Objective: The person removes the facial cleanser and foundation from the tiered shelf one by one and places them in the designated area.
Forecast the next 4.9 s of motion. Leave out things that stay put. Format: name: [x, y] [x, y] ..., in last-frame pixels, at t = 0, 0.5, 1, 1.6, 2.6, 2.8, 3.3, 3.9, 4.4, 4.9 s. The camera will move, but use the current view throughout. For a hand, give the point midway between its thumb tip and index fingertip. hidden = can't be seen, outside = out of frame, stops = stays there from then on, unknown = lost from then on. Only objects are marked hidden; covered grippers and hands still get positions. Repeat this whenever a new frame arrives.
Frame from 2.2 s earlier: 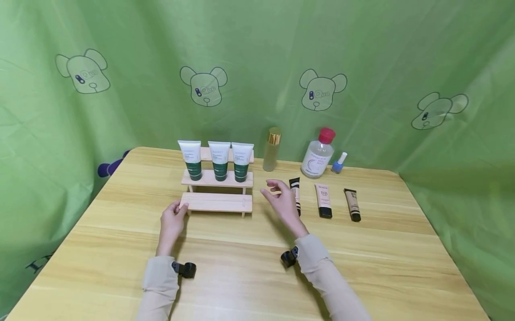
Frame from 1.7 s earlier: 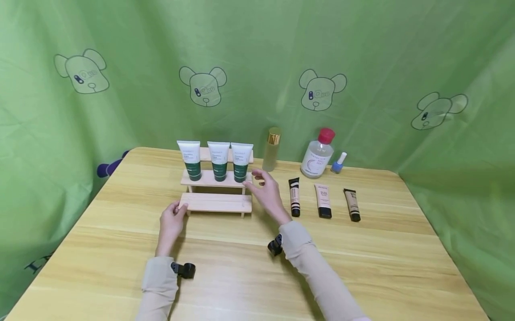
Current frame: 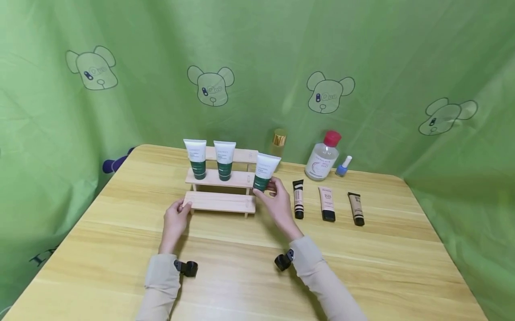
white and green cleanser tube: [264, 172] [284, 184] [314, 196] [354, 217] [367, 258] stops
right hand: [272, 184] [292, 195] [320, 207] [358, 229] [381, 269] [383, 269] [383, 270] [388, 268] [389, 264] [391, 252]

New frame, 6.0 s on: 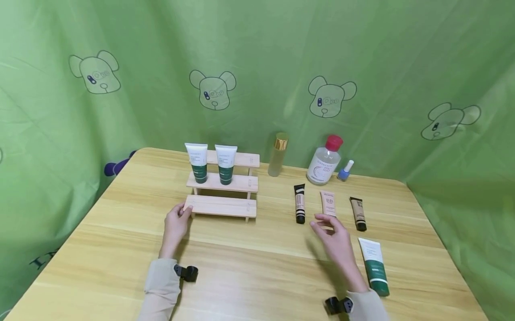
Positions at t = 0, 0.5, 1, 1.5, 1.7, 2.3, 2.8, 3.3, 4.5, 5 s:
white and green cleanser tube: [225, 164] [225, 164] [225, 164] [225, 164] [225, 164] [226, 165] [227, 165] [230, 170] [269, 204] [288, 220]
right hand: [325, 218] [294, 198] [269, 188] [254, 181] [250, 179] [240, 174] [239, 173] [242, 178] [280, 213] [298, 230]

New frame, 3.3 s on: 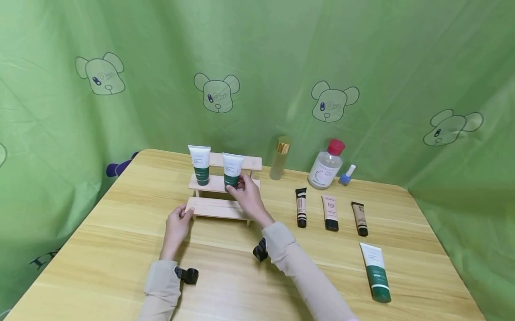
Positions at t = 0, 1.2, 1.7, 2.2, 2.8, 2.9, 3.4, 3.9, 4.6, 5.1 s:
white and green cleanser tube: [233, 172] [271, 207] [290, 224] [316, 234] [340, 256] [340, 258] [337, 262] stops
right hand: [244, 180] [281, 216] [300, 234] [324, 247] [350, 266] [351, 270] [347, 272] [352, 272] [359, 274] [353, 258]

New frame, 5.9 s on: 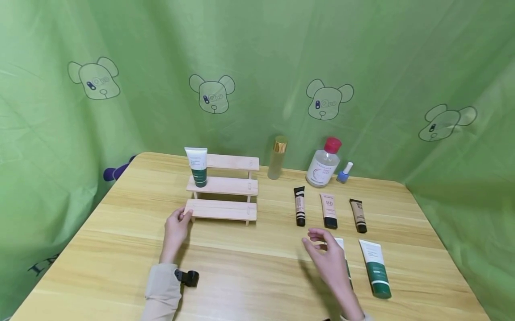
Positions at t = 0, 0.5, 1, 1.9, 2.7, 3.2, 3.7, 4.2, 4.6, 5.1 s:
white and green cleanser tube: [198, 167] [198, 167] [198, 167] [198, 167] [198, 167] [198, 167] [199, 168] [207, 169] [215, 174] [227, 188]
right hand: [318, 233] [289, 223] [265, 209] [228, 188] [219, 179] [215, 175] [214, 176] [219, 178] [226, 186] [239, 198]

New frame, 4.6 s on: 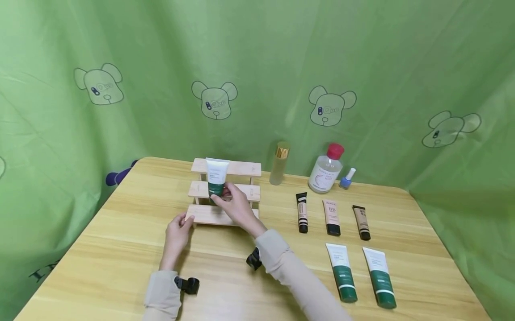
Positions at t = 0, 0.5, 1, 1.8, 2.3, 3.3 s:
white and green cleanser tube: [216, 179] [229, 193] [248, 204] [287, 225] [304, 247] [305, 261]
right hand: [228, 191] [241, 203] [257, 215] [296, 237] [313, 260] [318, 273]

